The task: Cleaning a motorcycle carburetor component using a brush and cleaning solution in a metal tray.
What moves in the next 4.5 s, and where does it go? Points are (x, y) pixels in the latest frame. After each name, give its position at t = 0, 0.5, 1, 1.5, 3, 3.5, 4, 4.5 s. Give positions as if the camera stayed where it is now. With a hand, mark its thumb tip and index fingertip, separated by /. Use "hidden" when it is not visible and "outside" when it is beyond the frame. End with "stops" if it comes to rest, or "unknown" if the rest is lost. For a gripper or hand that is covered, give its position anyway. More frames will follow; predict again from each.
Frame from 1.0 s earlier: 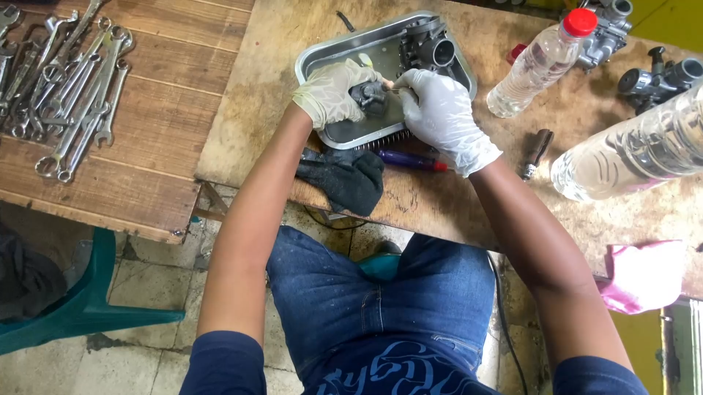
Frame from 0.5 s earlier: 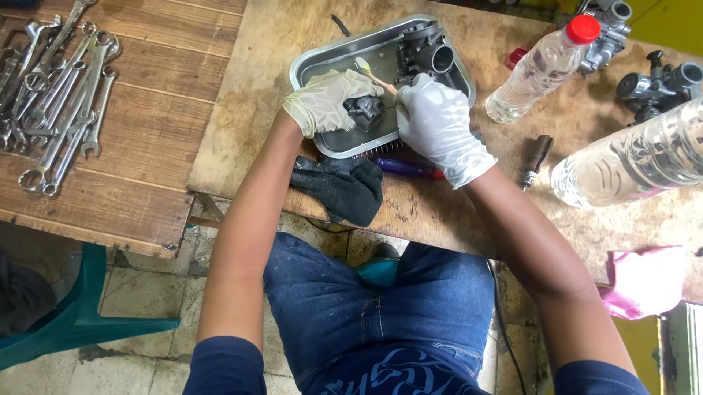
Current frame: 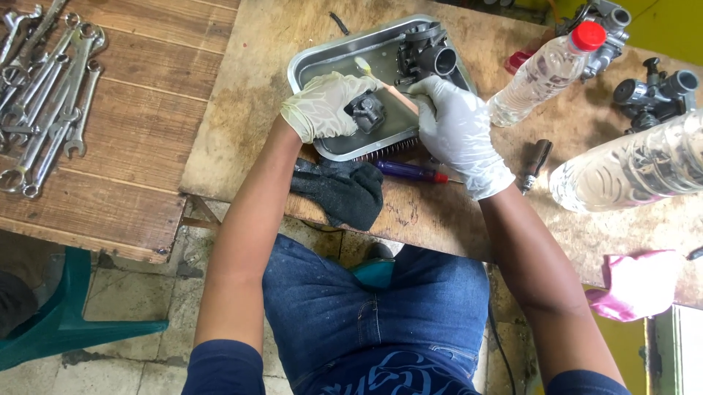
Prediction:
peach toothbrush with yellow bristles: (395, 93) (417, 83) (393, 122) (412, 110) (392, 91) stops
left hand: (347, 125)/(381, 86) (349, 126)/(373, 93) (350, 127)/(369, 87) (346, 126)/(377, 87) (358, 124)/(364, 111) (362, 128)/(377, 104) (365, 134)/(378, 101) (364, 134)/(379, 102)
right hand: (422, 101)/(415, 93) (433, 103)/(427, 94) (428, 146)/(414, 128) (444, 128)/(437, 120) (385, 109)/(378, 104) stops

